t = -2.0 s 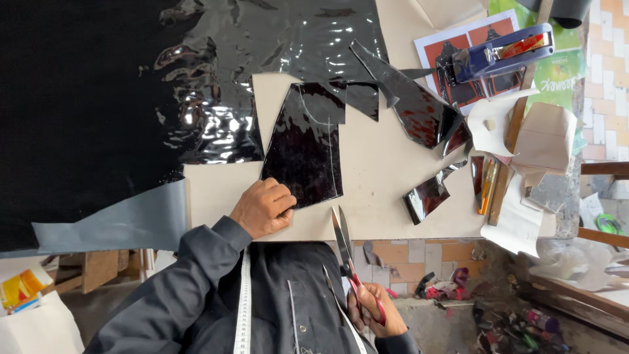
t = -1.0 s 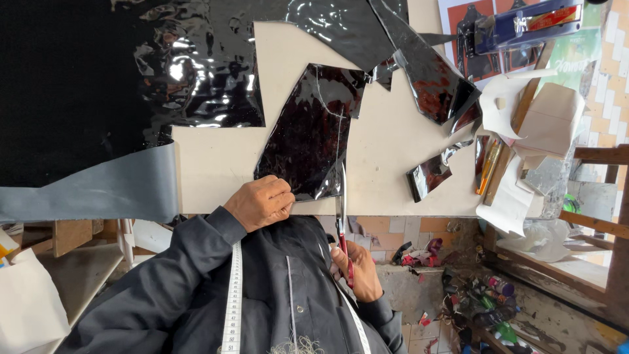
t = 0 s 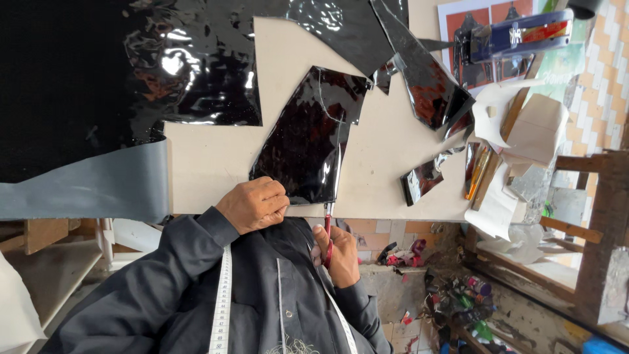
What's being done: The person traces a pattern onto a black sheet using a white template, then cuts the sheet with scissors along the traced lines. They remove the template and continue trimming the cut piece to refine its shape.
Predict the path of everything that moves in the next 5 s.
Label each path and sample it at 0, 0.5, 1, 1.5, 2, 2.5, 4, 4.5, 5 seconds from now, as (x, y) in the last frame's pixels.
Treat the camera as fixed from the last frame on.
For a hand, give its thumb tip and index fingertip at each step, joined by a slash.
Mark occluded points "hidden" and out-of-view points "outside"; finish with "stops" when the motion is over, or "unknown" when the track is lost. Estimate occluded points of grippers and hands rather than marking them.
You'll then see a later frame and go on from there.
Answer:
red-handled scissors: (328, 208) (329, 208) (344, 212) (355, 193) (335, 196) (324, 185) (312, 217) (311, 212) (398, 179)
wide glossy black pattern piece: (307, 138) (306, 140) (288, 159) (284, 158) (282, 153) (280, 153) (287, 169) (283, 169) (288, 164)
black offcut with thin tail: hidden hidden (353, 143) (352, 139) (349, 133) (344, 128) (337, 147) (340, 148) (375, 156)
narrow black scrap with grey back: (383, 76) (383, 76) (383, 76) (383, 76) (383, 76) (383, 76) (383, 76) (354, 105) (393, 131)
left hand: (283, 203)/(281, 205) (282, 206)/(280, 207) (237, 197)/(236, 197) (238, 192)/(240, 192) (249, 194)/(255, 187) (246, 198)/(256, 192) (252, 218)/(258, 210) (245, 213)/(250, 207) (244, 197)/(252, 194)
right hand: (316, 226)/(314, 245) (317, 201)/(315, 221) (354, 237)/(347, 253) (360, 214)/(369, 229) (337, 218)/(337, 239) (326, 198)/(320, 222) (308, 191)/(292, 205) (305, 187)/(291, 202) (380, 185)/(379, 196)

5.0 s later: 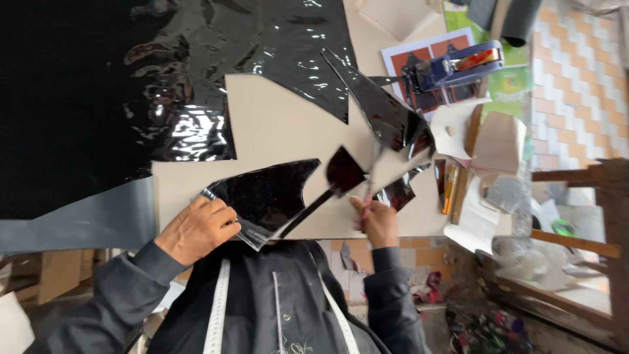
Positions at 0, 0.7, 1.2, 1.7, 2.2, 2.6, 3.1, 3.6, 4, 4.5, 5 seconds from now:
red-handled scissors: (369, 192) (389, 174) (389, 174) (389, 174) (389, 174) (389, 174) (389, 174) (389, 174) (384, 166) (426, 151) (426, 151)
wide glossy black pattern piece: (265, 195) (248, 188) (255, 190) (285, 193) stops
long tapered black piece with grey back: (383, 110) (360, 102) (365, 101) (365, 118) (314, 165) (311, 165) (313, 168) (313, 166) (299, 164) (293, 165) (307, 167)
small square black piece with grey back: hidden hidden hidden hidden hidden hidden (365, 165) (404, 152) (342, 155) (336, 158) (360, 148)
notched glossy black scrap: (398, 193) (398, 193) (398, 193) (398, 193) (398, 193) (398, 193) (398, 193) (398, 193) (411, 180) (434, 175) (434, 175)
narrow black scrap with grey back: (351, 145) (397, 166) stops
left hand: (225, 229)/(233, 226) (278, 202)/(277, 196) (219, 203)/(189, 196) (262, 181)/(224, 145) (253, 159)/(250, 156) (242, 149)/(239, 148) (243, 152)/(230, 147) (240, 155)/(226, 144) (238, 156)/(224, 147) (235, 155)/(227, 143) (242, 151)/(237, 137)
right hand: (353, 200)/(356, 212) (394, 127)/(410, 114) (410, 110)/(412, 98) (399, 108)/(397, 98) (352, 146)/(352, 142) (357, 152)/(359, 145) (363, 161)/(366, 149) (419, 158)/(418, 153) (356, 200)/(366, 180) (355, 160)/(343, 137) (368, 157)/(374, 140)

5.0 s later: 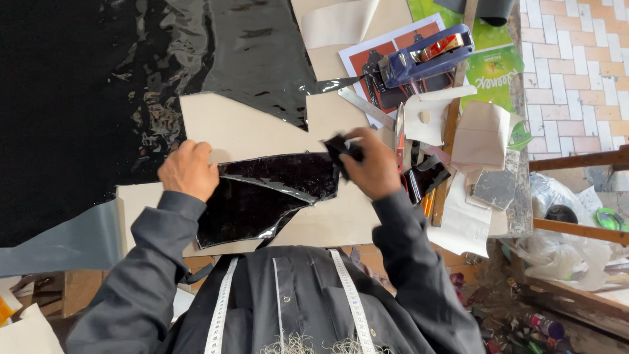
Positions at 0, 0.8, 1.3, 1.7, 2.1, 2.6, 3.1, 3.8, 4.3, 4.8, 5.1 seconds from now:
long tapered black piece with grey back: (293, 174) (319, 176) (306, 180) (305, 184) (298, 183) (301, 182) (243, 146) (243, 159) (242, 162) (243, 161) (232, 162)
small square black piece with grey back: (342, 152) (362, 180) (358, 179) (366, 188) (352, 180) (356, 178) (299, 172) (300, 161) (300, 159) (294, 165) (292, 167)
small tailor's chalk: (425, 116) (425, 116) (425, 116) (425, 116) (425, 116) (425, 116) (425, 116) (425, 116) (425, 116) (382, 129) (356, 137)
left hand: (215, 162)/(210, 149) (322, 175)/(320, 152) (318, 177)/(324, 160) (316, 175)/(320, 158) (301, 179)/(299, 161) (287, 171)/(287, 164) (231, 161)/(241, 141) (245, 180)/(265, 147) (258, 182)/(267, 167) (253, 179)/(265, 163) (269, 166)/(265, 151)
right hand: (347, 161)/(353, 143) (367, 191)/(371, 192) (373, 185)/(372, 193) (380, 185)/(377, 173) (366, 174)/(372, 166) (372, 173)/(371, 163) (320, 187)/(310, 183) (300, 181)/(292, 164) (302, 178)/(292, 165) (315, 178)/(310, 165) (434, 128)/(440, 125)

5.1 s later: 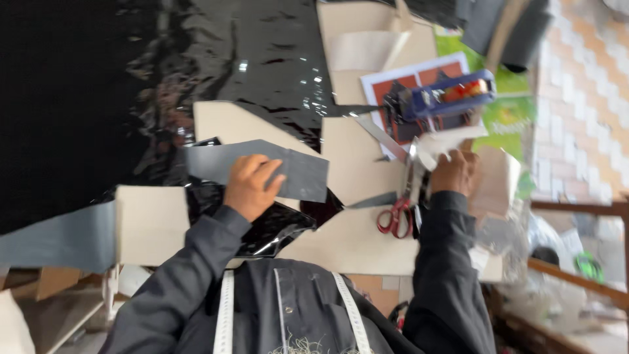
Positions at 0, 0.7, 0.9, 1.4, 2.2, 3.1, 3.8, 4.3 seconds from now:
red-handled scissors: (405, 192) (405, 192) (405, 192) (405, 192) (405, 192) (387, 226) (340, 229) (338, 236)
long tapered black piece with grey back: (241, 160) (241, 160) (241, 160) (241, 160) (241, 160) (235, 165) (222, 178) (231, 171)
small tailor's chalk: (370, 160) (304, 171) (273, 174) (284, 176) (331, 199) stops
left hand: (280, 178)/(277, 164) (288, 185)/(278, 156) (287, 186)/(277, 156) (287, 188)/(284, 161) (284, 188)/(283, 165) (285, 176)/(281, 173) (283, 203)/(278, 197) (291, 205)/(289, 200)
right hand: (441, 154)/(447, 151) (311, 175)/(309, 167) (279, 176)/(275, 168) (288, 179)/(286, 171) (373, 206)/(376, 198) (377, 251)/(377, 253) (331, 256)/(357, 244) (328, 264)/(353, 257)

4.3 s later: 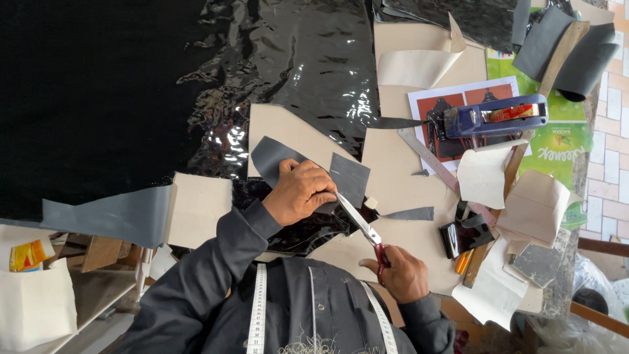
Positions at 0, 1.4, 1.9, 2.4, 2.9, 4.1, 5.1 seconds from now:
red-handled scissors: (374, 238) (400, 241) (395, 241) (391, 243) (391, 239) (384, 245) (430, 234)
small square black piece with grey back: (349, 179) (349, 179) (347, 180) (344, 180) (336, 203) (331, 214) (354, 193)
left hand: (334, 200)/(331, 195) (305, 177)/(311, 155) (329, 181)/(331, 169) (327, 176)/(325, 174) (328, 196)/(331, 190) (336, 210)/(338, 204) (299, 184)/(309, 175)
right hand: (361, 264)/(386, 260) (384, 264)/(409, 278) (378, 263)/(402, 279) (374, 266)/(400, 280) (378, 262)/(403, 261) (371, 272)/(400, 268) (411, 259)/(431, 270)

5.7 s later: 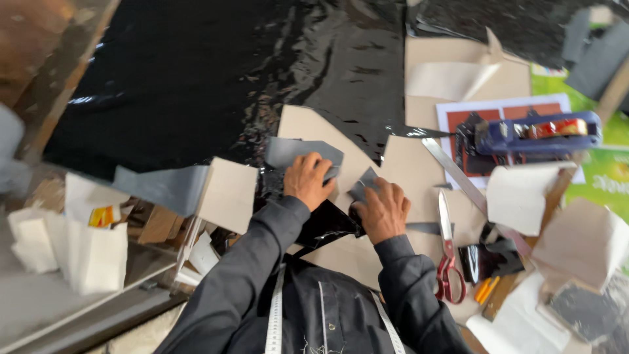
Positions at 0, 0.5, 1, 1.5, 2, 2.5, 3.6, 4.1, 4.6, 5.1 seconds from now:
wide glossy black pattern piece: (319, 224) (319, 224) (305, 209) (370, 235) (471, 203) (477, 203) stops
long tapered black piece with grey back: (303, 155) (376, 195) (551, 219) (490, 207) (490, 207) (490, 207) (490, 207) (490, 207) (490, 207) hidden
small square black piece with grey back: (366, 185) (415, 190) (618, 221) hidden hidden hidden (459, 233) (459, 233) (459, 233) hidden
large glossy black sheet: (221, 84) (221, 84) (221, 84) (221, 84) (253, 74) (193, 73) (178, 53) (176, 46) (189, 32) outside
left hand: (332, 182)/(328, 164) (407, 238)/(405, 224) (288, 219)/(260, 197) (353, 254)/(352, 241) (212, 203)/(204, 188) (196, 207)/(196, 180) (113, 190)/(141, 186) (94, 178)/(127, 174) (101, 159)/(123, 153) (180, 100)/(182, 84)
right hand: (356, 207)/(365, 189) (420, 209)/(416, 205) (584, 241)/(592, 229) (381, 260)/(399, 220) (462, 207)/(478, 192) (376, 154)/(376, 148) (350, 148)/(367, 144) (382, 143)/(379, 134) (394, 112)/(393, 98) outside

